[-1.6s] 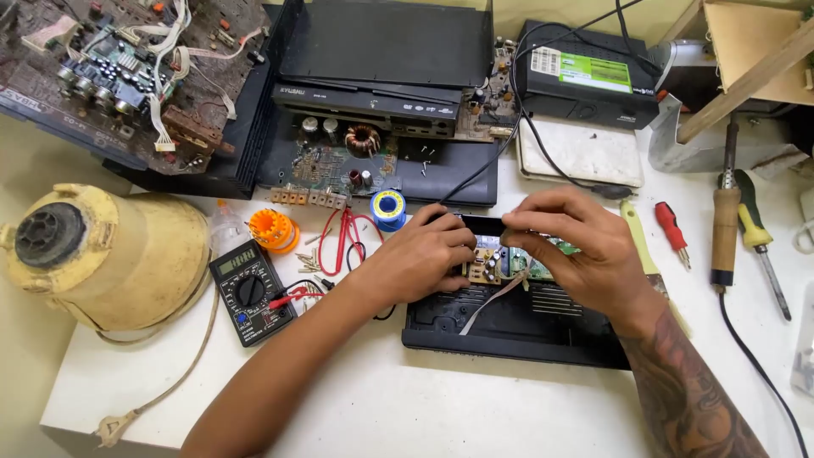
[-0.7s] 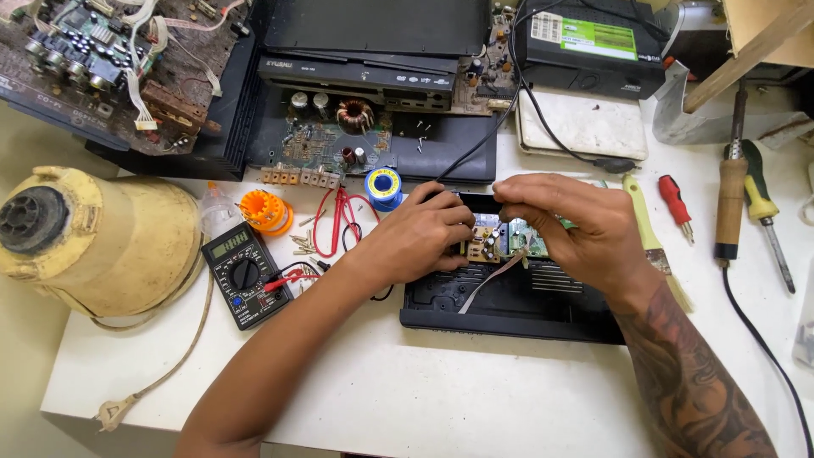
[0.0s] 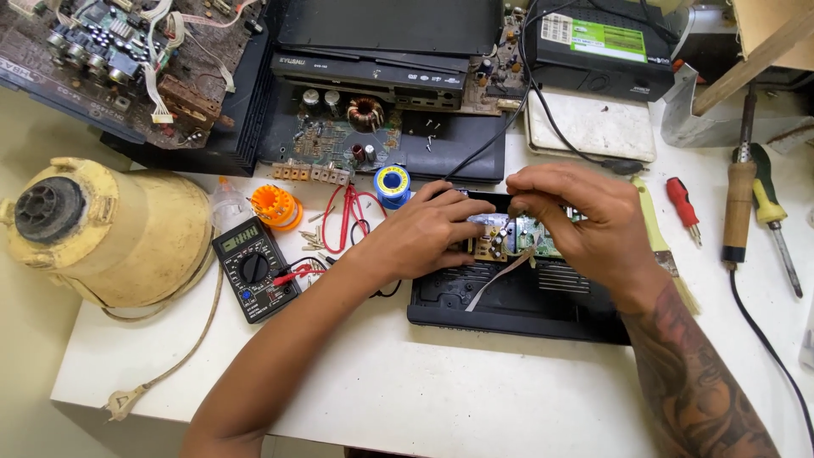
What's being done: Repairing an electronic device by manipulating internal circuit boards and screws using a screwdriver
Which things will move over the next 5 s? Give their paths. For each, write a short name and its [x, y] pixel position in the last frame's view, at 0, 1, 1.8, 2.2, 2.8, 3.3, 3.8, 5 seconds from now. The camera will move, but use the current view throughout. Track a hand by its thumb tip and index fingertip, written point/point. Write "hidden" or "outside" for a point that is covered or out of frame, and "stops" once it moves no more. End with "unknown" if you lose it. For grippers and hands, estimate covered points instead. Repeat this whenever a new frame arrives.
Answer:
clear-handled screwdriver with red collar: [524, 207] [646, 151] [645, 149] [637, 152] [623, 158] [609, 163] [603, 165] [580, 178]
small silver screw: hidden hidden hidden hidden [433, 151] [434, 238] stops
left hand: [471, 259]/[483, 233] [422, 147]/[442, 132] [382, 141]/[435, 113] [417, 138]/[436, 122] [428, 158]/[439, 143] [423, 249]/[430, 238] [426, 253]/[429, 246] [426, 254]/[433, 245]
right hand: [512, 193]/[511, 181] [646, 156]/[690, 99] [642, 159]/[689, 100] [635, 159]/[679, 99] [627, 160]/[666, 104] [613, 168]/[645, 110] [608, 169]/[636, 115] [582, 185]/[605, 130]

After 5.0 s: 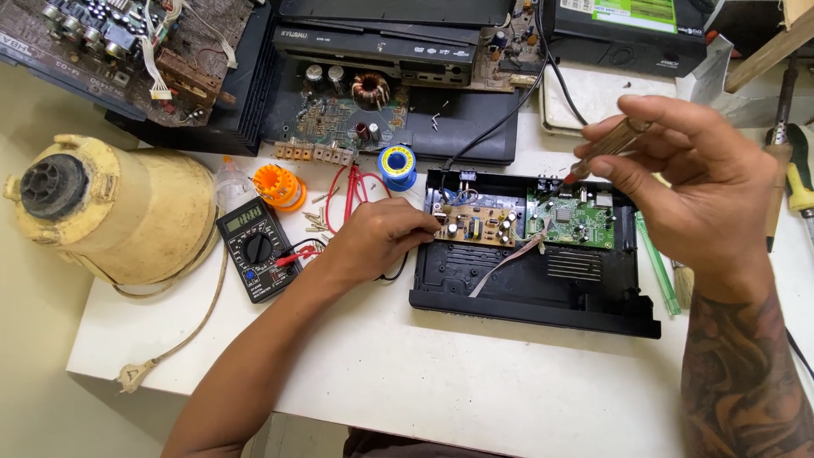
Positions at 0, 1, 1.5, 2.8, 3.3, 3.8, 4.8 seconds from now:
clear-handled screwdriver with red collar: [593, 158] [454, 212] [438, 212] hidden hidden hidden hidden
right hand: [594, 165]/[621, 105] [455, 220]/[449, 186] [449, 211]/[422, 188] [434, 218]/[422, 207] [435, 209]/[412, 197] [429, 225]/[422, 215] [423, 233]/[405, 225]

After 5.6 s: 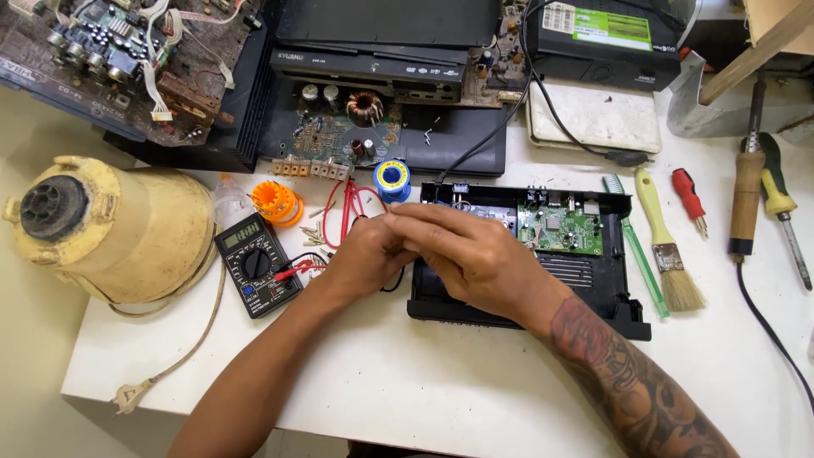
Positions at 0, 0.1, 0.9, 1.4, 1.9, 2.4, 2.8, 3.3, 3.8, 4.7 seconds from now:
clear-handled screwdriver with red collar: hidden hidden [534, 165] [693, 116] hidden hidden hidden [598, 168] [592, 211] hidden
white cable connector: hidden hidden [532, 254] [532, 254] [532, 254] [532, 254] [532, 254] [532, 254] [527, 244] [490, 233]
left hand: [415, 248]/[413, 243] [422, 244]/[422, 241] [386, 130]/[407, 107] [404, 133]/[442, 118] [423, 141]/[436, 131] [405, 134]/[428, 121] [434, 147]/[438, 129] [501, 232]/[508, 212] [510, 249]/[530, 236] [483, 233]/[488, 228]
right hand: [409, 241]/[381, 227] [415, 237]/[389, 224] [551, 144]/[556, 112] [779, 68]/[755, 46] unknown

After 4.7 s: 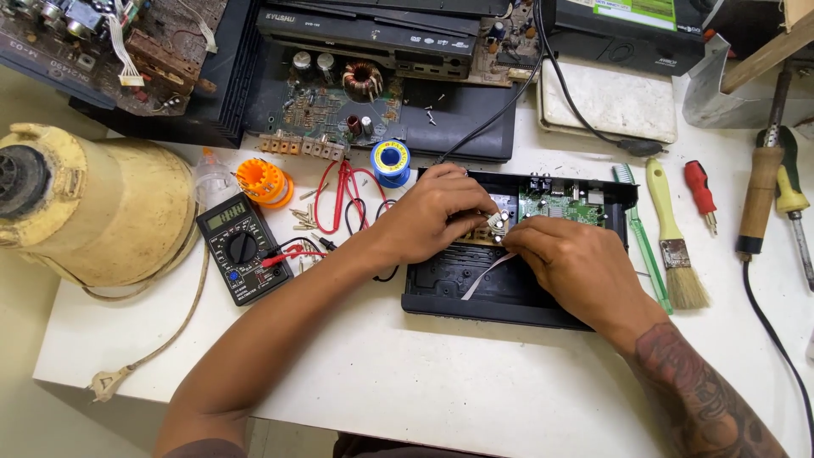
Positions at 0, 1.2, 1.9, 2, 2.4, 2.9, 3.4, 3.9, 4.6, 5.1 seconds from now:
clear-handled screwdriver with red collar: hidden hidden [562, 213] [560, 213] [551, 217] [532, 223] [536, 210] [531, 214] [525, 213] [521, 213]
right hand: [521, 246]/[508, 246] [521, 248]/[506, 237] [566, 209]/[578, 179] [565, 210]/[576, 181] [542, 225]/[553, 192] [526, 237]/[535, 206] [541, 218]/[537, 174] [522, 234]/[525, 189] [506, 247]/[504, 214] [525, 222]/[513, 189]

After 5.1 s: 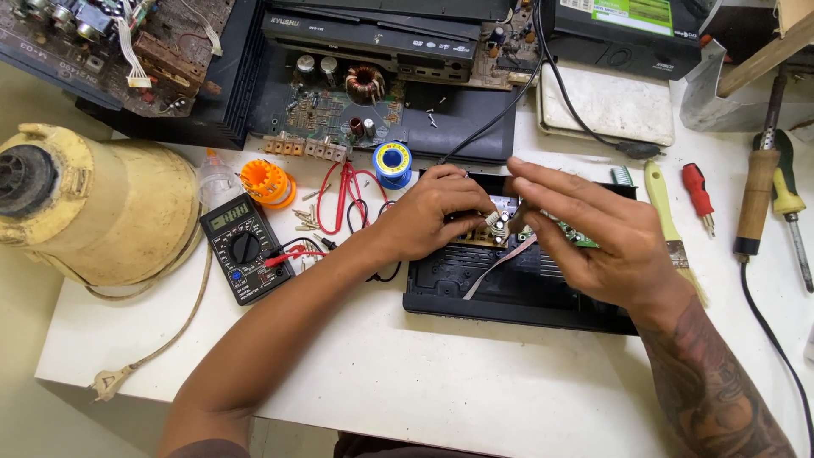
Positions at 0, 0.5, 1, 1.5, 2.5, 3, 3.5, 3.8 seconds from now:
right hand: [525, 222]/[514, 189] [516, 236]/[515, 202] [522, 226]/[509, 203] [509, 238]/[508, 207] [506, 235]/[513, 195] [513, 230]/[506, 191] [519, 230]/[507, 185] [499, 230]/[509, 195]

